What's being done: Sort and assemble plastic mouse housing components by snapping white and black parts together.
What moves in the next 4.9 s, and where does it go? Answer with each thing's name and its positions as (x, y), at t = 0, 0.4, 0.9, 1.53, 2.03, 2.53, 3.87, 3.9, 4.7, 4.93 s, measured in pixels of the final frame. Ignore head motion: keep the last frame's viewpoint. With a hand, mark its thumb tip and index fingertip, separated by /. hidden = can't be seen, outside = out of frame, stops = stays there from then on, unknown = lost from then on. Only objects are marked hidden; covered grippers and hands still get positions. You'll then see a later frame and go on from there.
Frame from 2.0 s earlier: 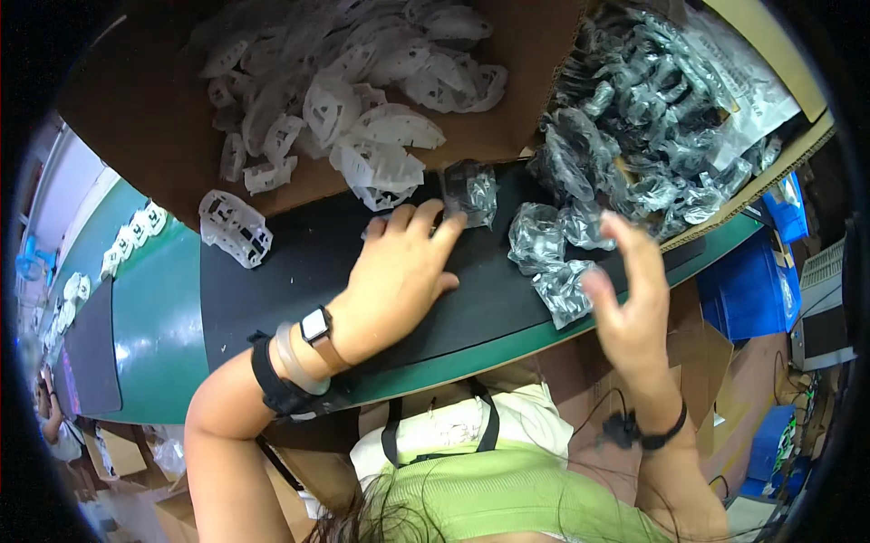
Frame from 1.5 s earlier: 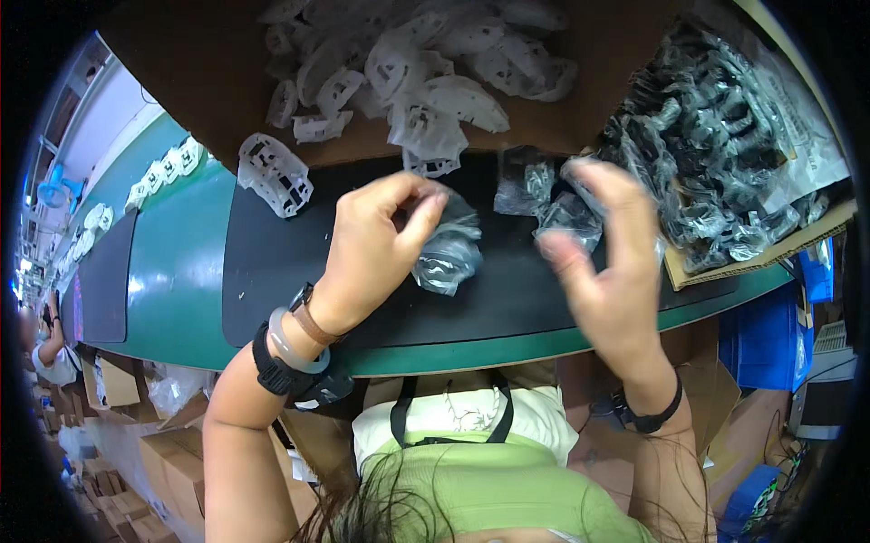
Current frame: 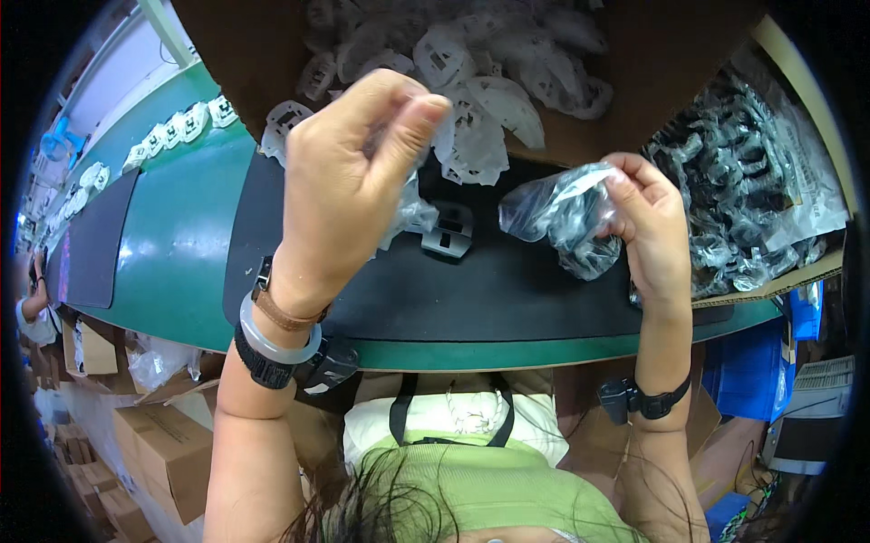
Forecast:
bunch of clear plastic bags: (408, 210) (413, 272) (415, 268) (416, 279) (344, 242) (303, 141) (449, 290) (446, 290) (425, 287) (434, 311)
clear bag with black part: (568, 217) (534, 240) (550, 255) (497, 226) (469, 209) (367, 120) hidden hidden hidden hidden
clear bag with black part: hidden hidden hidden hidden hidden (608, 226) (545, 251) (541, 254) (498, 200) (495, 274)
left hand: (438, 111)/(419, 105) (461, 221)/(473, 198) (477, 193)/(462, 193) (485, 219)/(483, 188) (389, 174)/(381, 159) (240, 86)/(254, 79) (507, 264)/(510, 175) (505, 263)/(509, 177) (492, 221)/(464, 164) (493, 278)/(491, 206)
right hand: (607, 173)/(594, 164) (600, 189)/(563, 177) (592, 206)/(577, 168) (548, 213)/(541, 192) (553, 169)/(556, 152) (621, 220)/(633, 208) (580, 223)/(541, 221) (583, 222)/(537, 221) (519, 273)/(517, 240) (536, 297)/(529, 265)

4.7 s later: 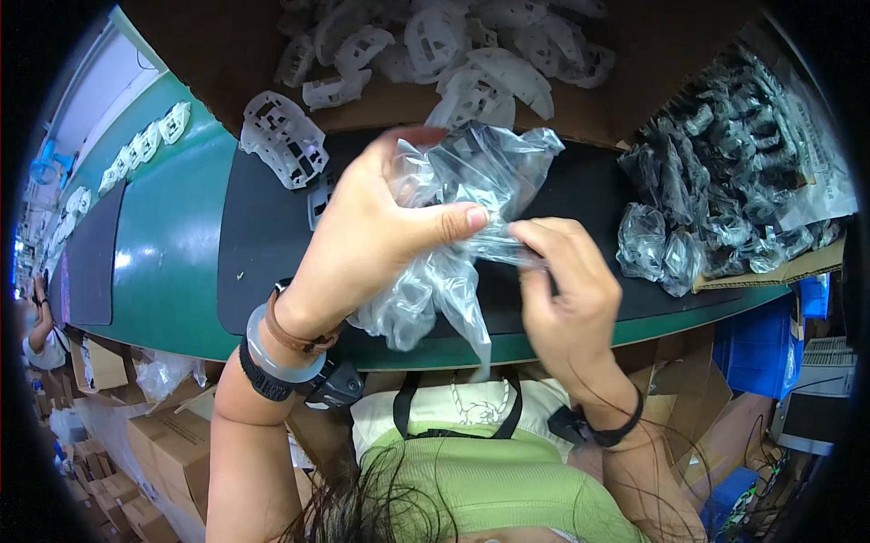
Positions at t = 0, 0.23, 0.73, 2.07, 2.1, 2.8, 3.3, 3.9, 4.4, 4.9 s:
bunch of clear plastic bags: (421, 285) (433, 309) (408, 249) (490, 288) (484, 294) (432, 279) (509, 273) (476, 211) (562, 303) (517, 320)
clear bag with black part: (496, 183) (497, 264) (516, 208) hidden hidden hidden hidden hidden hidden hidden
clear bag with black part: (642, 242) (642, 242) (642, 242) (593, 249) (590, 249) (548, 229) (559, 223) (549, 185) hidden hidden
clear bag with black part: (682, 261) (682, 261) (682, 261) (682, 261) (682, 261) (682, 261) hidden hidden (669, 245) (588, 225)
left hand: (491, 209)/(456, 144) (495, 270)/(489, 190) (446, 182)/(419, 179) (474, 240)/(519, 228) (473, 256)/(526, 243) (448, 213)/(434, 195) (525, 230)/(571, 134) (456, 142)/(467, 118) (546, 348)/(550, 287) (576, 273)/(554, 223)
right hand: (523, 261)/(519, 227) (543, 286)/(534, 253) (577, 171)/(586, 168) (644, 208)/(641, 206) (632, 213)/(634, 209) (612, 225)/(625, 206) (582, 223)/(571, 206) (622, 168)/(641, 148) (670, 262)/(680, 238) (637, 192)/(619, 181)

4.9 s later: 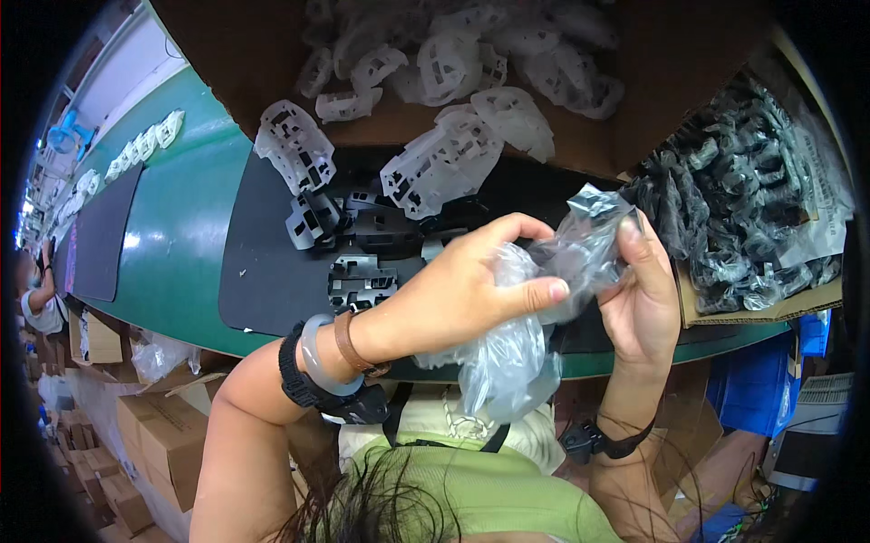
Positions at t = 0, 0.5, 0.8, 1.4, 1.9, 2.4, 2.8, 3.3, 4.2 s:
bunch of clear plastic bags: (503, 339) (493, 300) (484, 299) (469, 293) (476, 285) (466, 207) (476, 213) (467, 336) (470, 304)
clear bag with black part: (582, 251) (577, 246) (587, 229) (558, 227) (557, 221) (541, 140) hidden hidden hidden
clear bag with black part: hidden hidden hidden hidden hidden (696, 227) (664, 225) (668, 244) (589, 229)
left hand: (564, 298)/(550, 247) (523, 231)/(507, 219) (518, 242)/(498, 226) (501, 221)/(501, 204) (506, 217)/(503, 202) (420, 162)/(400, 150) (414, 209)/(397, 196) (464, 285)/(500, 268) (516, 255)/(500, 249)
right hand: (633, 222)/(616, 210) (639, 246)/(628, 195) (626, 197)/(619, 189) (627, 203)/(620, 186) (618, 210)/(619, 199) (475, 282)/(457, 260) (667, 245)/(672, 248) (679, 241)/(675, 231) (672, 198)/(661, 193)

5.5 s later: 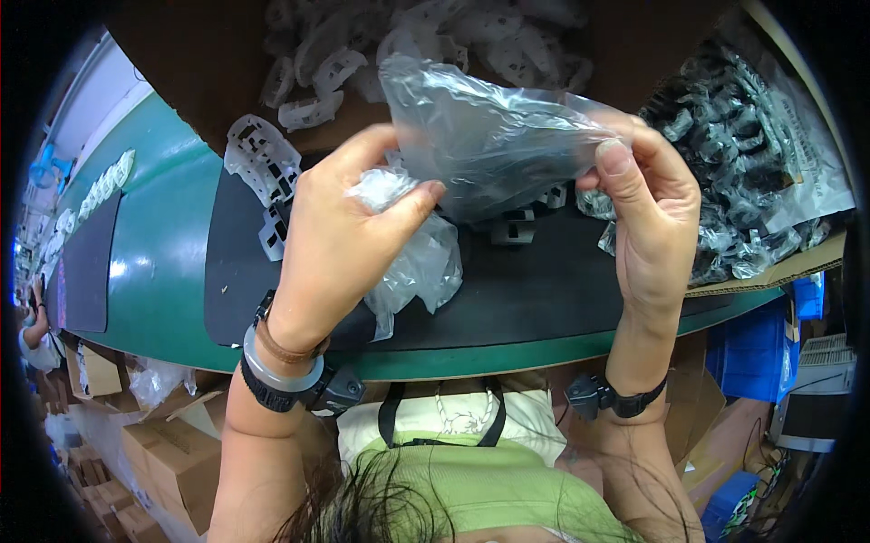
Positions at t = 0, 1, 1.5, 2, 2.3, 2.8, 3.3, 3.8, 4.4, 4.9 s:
bunch of clear plastic bags: (415, 258) (462, 297) (458, 274) (436, 269) (432, 250) (388, 262) (277, 208) (232, 164) (200, 194) (417, 212)
clear bag with black part: (595, 201) (562, 175) (499, 170) (550, 214) (509, 190) (482, 191) (376, 149) (325, 81) hidden hidden
clear bag with black part: hidden hidden (565, 274) (565, 274) (565, 274) (565, 274) (565, 274) (565, 274) (578, 251) (614, 205)
left hand: (437, 189)/(421, 150) (521, 230)/(472, 128) (496, 217)/(474, 146) (459, 194)/(454, 187) (452, 184)/(443, 179) (439, 188)/(423, 169) (243, 108)/(251, 117) (151, 104)/(162, 95) (111, 202)/(125, 158) (357, 161)/(322, 177)
right hand: (597, 152)/(586, 135) (622, 194)/(618, 186) (608, 186)/(615, 152) (621, 193)/(616, 191) (567, 160)/(576, 104) (507, 166)/(500, 157) (408, 120)/(352, 95) (607, 218)/(599, 172) (590, 237)/(598, 213) (628, 227)/(635, 221)

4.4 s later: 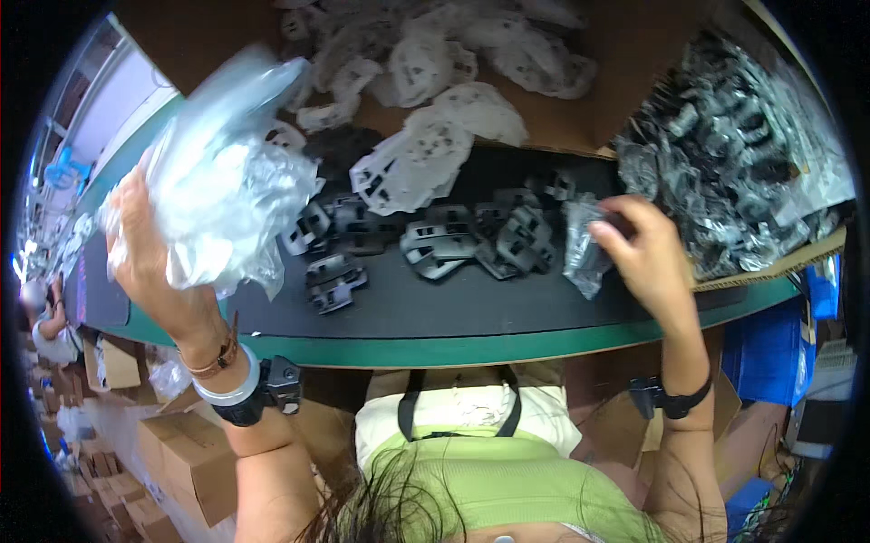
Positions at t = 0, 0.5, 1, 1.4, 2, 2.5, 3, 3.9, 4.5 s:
bunch of clear plastic bags: (224, 190) (419, 197) (449, 264) (423, 243) (447, 249) (441, 225) (388, 185) (399, 223) (470, 286)
clear bag with black part: (586, 244) (620, 200) (491, 163) (526, 206) (515, 233) (545, 126) (445, 125) hidden hidden
clear bag with black part: hidden hidden hidden hidden hidden hidden hidden (650, 214) (526, 179)
left hand: (140, 195)/(152, 157) (365, 154)/(335, 167) (493, 222)/(487, 184) (472, 188)/(443, 94) (468, 184)/(457, 189) (453, 161)/(449, 155) (291, 126)/(290, 105) (371, 147)/(333, 105) (515, 215)/(511, 176)
right hand: (597, 230)/(605, 207) (635, 220)/(642, 215) (491, 167)/(489, 133) (524, 182)/(516, 156) (541, 226)/(552, 190) (621, 96)/(604, 76) (540, 272)/(532, 252) (639, 250)/(658, 228) (578, 162)/(575, 161)

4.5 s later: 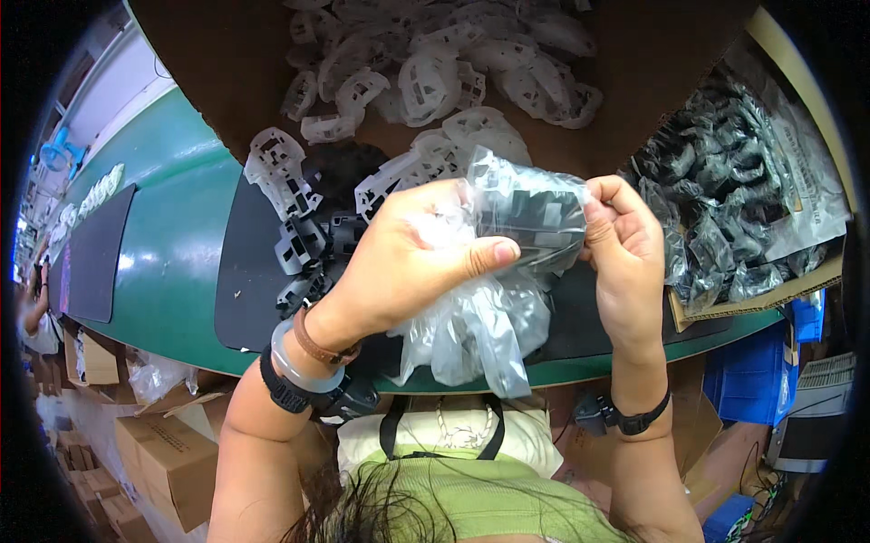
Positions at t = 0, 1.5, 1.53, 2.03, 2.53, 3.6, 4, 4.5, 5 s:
bunch of clear plastic bags: (469, 319) (447, 275) (459, 277) (437, 266) (462, 275) (298, 205) (485, 276) (490, 277) (433, 207)
clear bag with black part: (530, 214) (516, 210) (523, 210) (543, 236) (548, 195) hidden hidden hidden hidden
clear bag with black part: (603, 203) (603, 203) (603, 203) (603, 203) (603, 203) (603, 203) (601, 191) (540, 187) (585, 183)
left hand: (519, 253)/(516, 211) (463, 206)/(463, 191) (466, 208)/(465, 191) (442, 200)/(439, 193) (483, 250)/(468, 171) (155, 200)/(165, 179) (426, 238)/(446, 194) (461, 212)/(463, 206) (365, 148)/(387, 149)
right hand: (582, 200)/(579, 198) (605, 216)/(610, 155) (586, 231)/(594, 157) (587, 184)/(574, 173) (609, 174)/(581, 166) (629, 234)/(633, 189) (657, 185)/(650, 191) (592, 150)/(574, 149) (610, 118)/(602, 119)

